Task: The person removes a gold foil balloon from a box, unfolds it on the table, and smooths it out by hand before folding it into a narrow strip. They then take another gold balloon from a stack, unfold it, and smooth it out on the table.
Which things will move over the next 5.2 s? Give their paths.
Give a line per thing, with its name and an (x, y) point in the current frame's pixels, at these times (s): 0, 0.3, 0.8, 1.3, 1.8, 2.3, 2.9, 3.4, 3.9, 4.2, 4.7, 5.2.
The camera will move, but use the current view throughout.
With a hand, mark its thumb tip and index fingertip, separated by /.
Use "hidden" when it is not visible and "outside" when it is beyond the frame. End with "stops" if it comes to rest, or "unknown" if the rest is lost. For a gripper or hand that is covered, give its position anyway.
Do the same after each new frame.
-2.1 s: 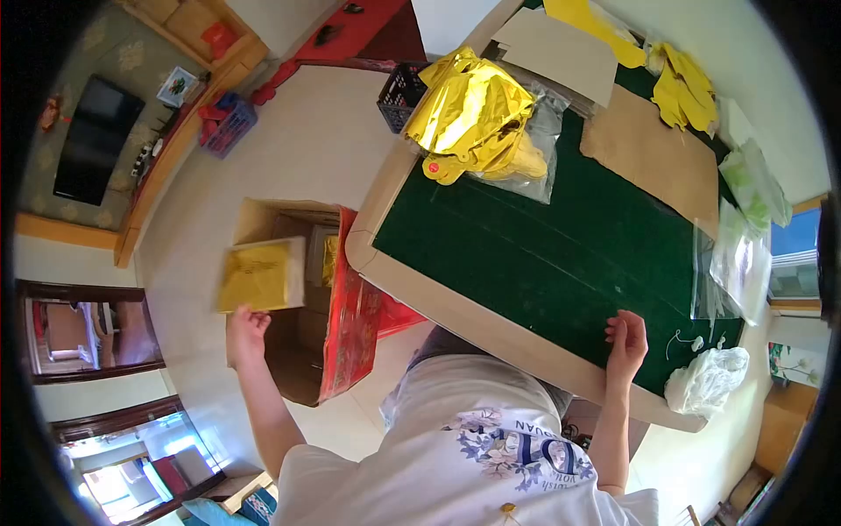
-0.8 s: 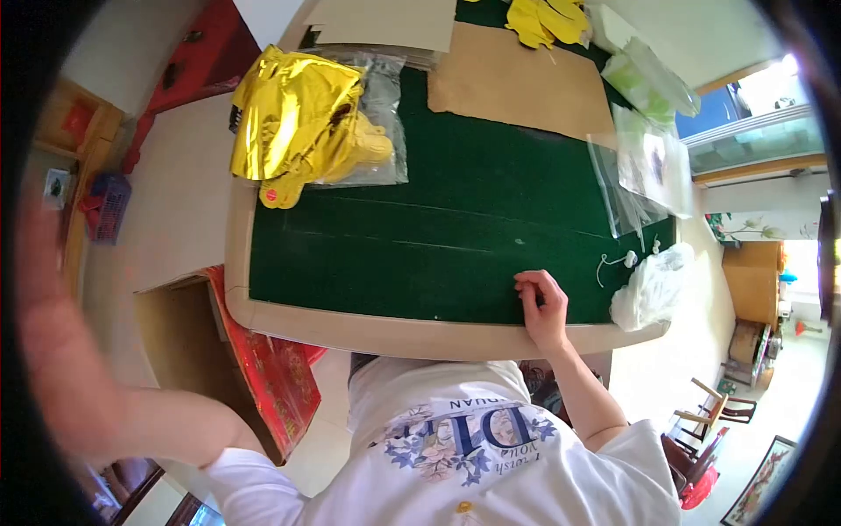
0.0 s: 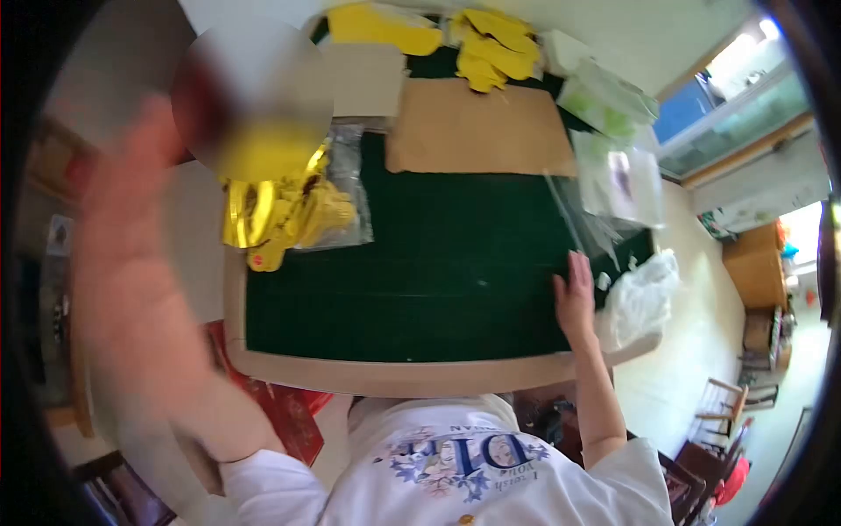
bunch of gold foil letter A balloons: (269, 197) (268, 179) (280, 193) (345, 249) (444, 323) (396, 308) (392, 307) (397, 308) (382, 313) (383, 315) (422, 315) (404, 318)
gold foil letter A balloon: hidden hidden hidden hidden hidden (459, 216) (459, 233) (464, 262) (421, 262) (410, 269) (398, 251) (447, 288)
left hand: (188, 273)/(151, 148) (275, 213)/(269, 197) (241, 219)/(232, 223) (383, 292)/(341, 244) (396, 235)/(404, 223) (486, 334)/(473, 309) (487, 312)/(483, 289) (461, 328)/(469, 343) (455, 307)/(455, 286) (442, 330)/(435, 323) (410, 303)/(423, 272) (389, 369)/(385, 365)
right hand: (561, 277)/(573, 252) (520, 288)/(522, 264) (463, 277)/(451, 263) (412, 260)/(408, 240) (528, 317)/(531, 304) (532, 309)/(532, 275) (510, 304)/(527, 306) (526, 289)/(532, 297) (507, 286)/(501, 266) (469, 269)/(467, 257) (482, 258)/(483, 254) (500, 223)/(504, 224)

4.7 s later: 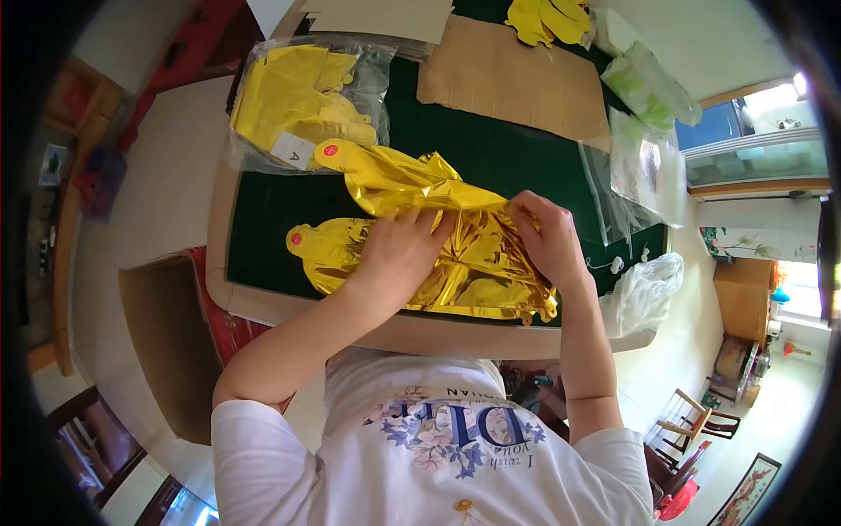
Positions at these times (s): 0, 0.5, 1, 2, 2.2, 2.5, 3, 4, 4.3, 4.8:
bunch of gold foil letter A balloons: (434, 263) (411, 264) (400, 246) (401, 250) (401, 254) (412, 249) (157, 51) (298, 14) (280, 24) (310, 99)
gold foil letter A balloon: (420, 187) (466, 238) (496, 220) (494, 178) (500, 181) (504, 178) (496, 174) (494, 188) (494, 178) (499, 188)
left hand: (423, 248)/(442, 216) (389, 320)/(384, 315) (492, 278)/(498, 245) (499, 282)/(504, 252) (502, 303)/(518, 281) (487, 285)/(497, 276) unknown
right hand: (514, 212)/(515, 208) (532, 180)/(535, 182) (519, 177)/(514, 164) (544, 230)/(554, 232) (549, 241)/(561, 249) (553, 240)/(561, 245) stops

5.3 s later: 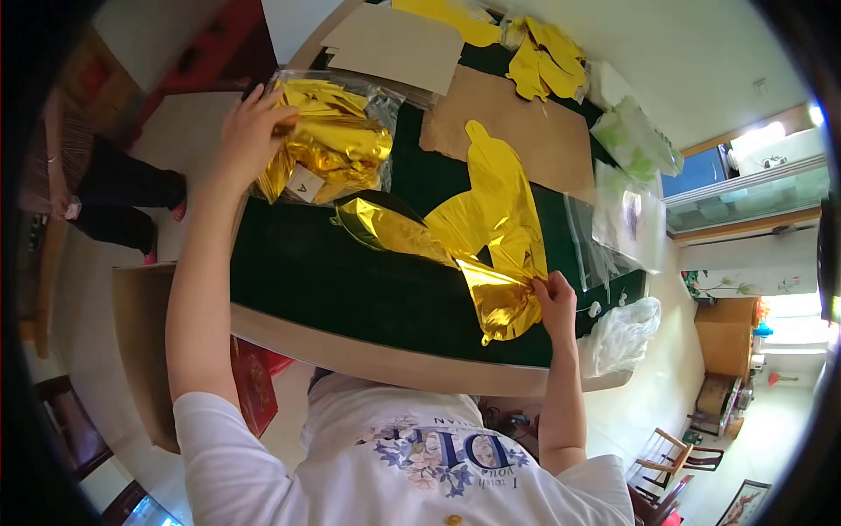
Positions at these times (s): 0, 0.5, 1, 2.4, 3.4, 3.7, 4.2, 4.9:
bunch of gold foil letter A balloons: (322, 138) (218, 62) (308, 132) stops
gold foil letter A balloon: (486, 234) (487, 233) (489, 235) (485, 265) (515, 206) (524, 200) (521, 192) (516, 194)
left hand: (271, 141)/(290, 104) (217, 72)/(220, 70) (294, 144)/(237, 133) (378, 283)/(381, 268) (506, 197)/(510, 165) (514, 192)/(517, 159) (489, 150)/(491, 136) (503, 171)/(503, 146)
right hand: (537, 281)/(546, 290) (537, 281)/(547, 287) (536, 281)/(547, 289) (531, 208)/(540, 209) (614, 224)/(619, 213) (631, 229)/(639, 221) (594, 263)/(599, 257) (589, 237)/(591, 227)

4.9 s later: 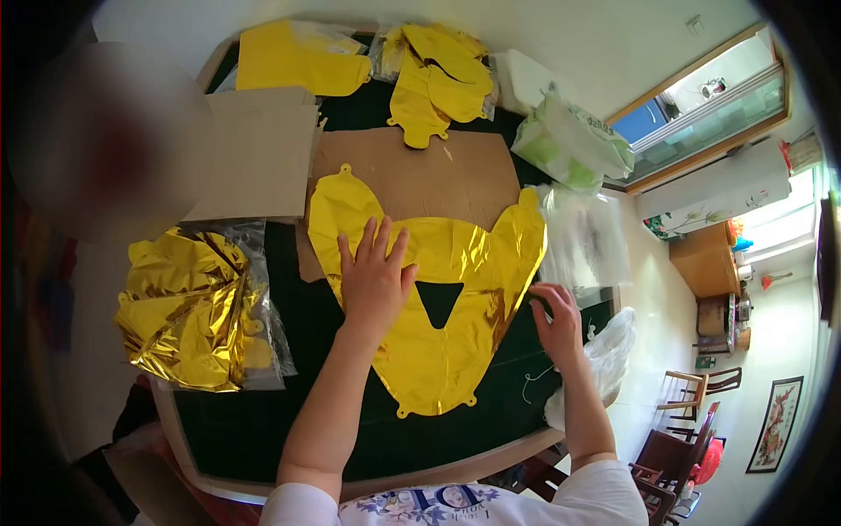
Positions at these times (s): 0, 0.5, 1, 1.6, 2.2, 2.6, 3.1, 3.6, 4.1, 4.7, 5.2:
gold foil letter A balloon: (434, 289) (420, 281) (413, 285) (406, 317) (407, 305) stops
long gold foil letter balloon: hidden (419, 102) (438, 49) (392, 192) (428, 220) (439, 221) (433, 186) (422, 187) (420, 178) (434, 333) (487, 383)
bunch of long gold foil balloons: (439, 79) (442, 71) (512, 25) (380, 125) (388, 132) (432, 99) outside (515, 3) (447, 53) (442, 79) (442, 79)
left hand: (411, 265)/(403, 233) (404, 258)/(396, 232) (396, 246)/(392, 231) (358, 215)/(383, 211) (412, 241)/(422, 231) (412, 243)/(423, 232) (411, 244)/(416, 231) (409, 242)/(412, 229) (413, 243)/(415, 229) (508, 381)/(503, 372) (378, 348)/(393, 316)
right hand: (535, 304)/(535, 291) (457, 129)/(456, 106) (571, 9)/(565, 10) (437, 252)/(426, 255) (377, 176)/(376, 142) (439, 78)/(438, 68) outside (486, 9)/outside (467, 80)/(464, 58) (482, 301)/(469, 253) (503, 336)/(494, 329)

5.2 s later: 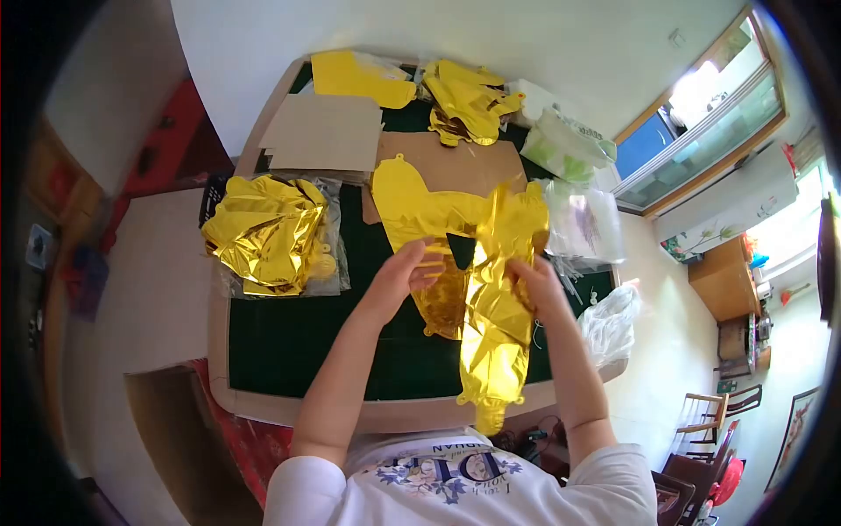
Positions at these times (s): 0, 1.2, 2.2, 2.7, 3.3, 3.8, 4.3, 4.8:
gold foil letter A balloon: (434, 237) (414, 237) (441, 254) stops
long gold foil letter balloon: (499, 302) (466, 254) (465, 241) stops
left hand: (420, 243)/(430, 238) (421, 292)/(425, 271) (464, 308)/(468, 279) (456, 311)/(464, 285) (453, 312)/(462, 287) (458, 313)/(466, 285) (473, 338)/(485, 306) (474, 340)/(485, 307)
right hand: (510, 263)/(504, 261) (484, 236)/(495, 211) (509, 281)/(513, 264) (509, 280)/(512, 267) (512, 281)/(517, 265) (505, 282)/(513, 263) (504, 282)/(513, 264) (502, 281)/(505, 266)

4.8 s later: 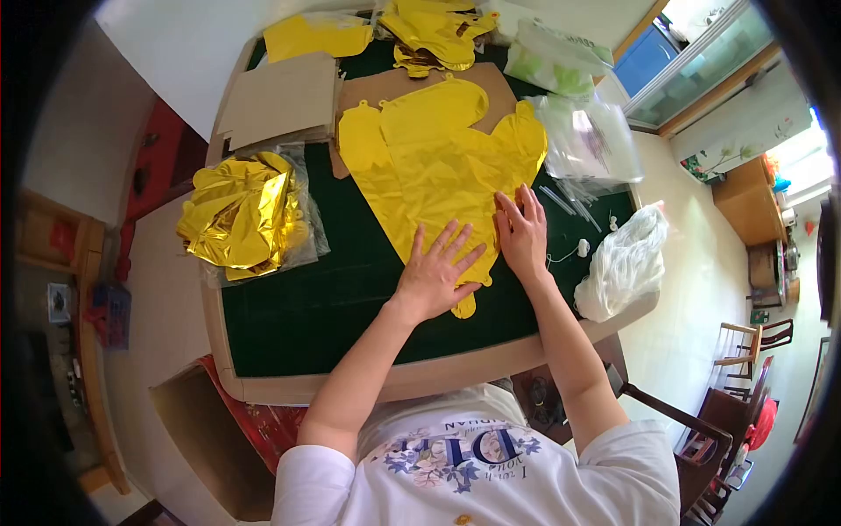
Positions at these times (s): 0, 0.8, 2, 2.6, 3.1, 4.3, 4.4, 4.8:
gold foil letter A balloon: (420, 191) (382, 174) (364, 157) stops
long gold foil letter balloon: (449, 178) (429, 170) (412, 153) stops
left hand: (476, 286)/(484, 247) (369, 178)/(358, 160) (371, 180)/(362, 160) (373, 179)/(365, 159) (375, 180)/(372, 166) stops
right hand: (500, 215)/(502, 197) (430, 94)/(424, 71) (336, 10)/(341, 11) (348, 57)/(339, 54) (339, 60)/(329, 58) (334, 35)/(343, 33) stops

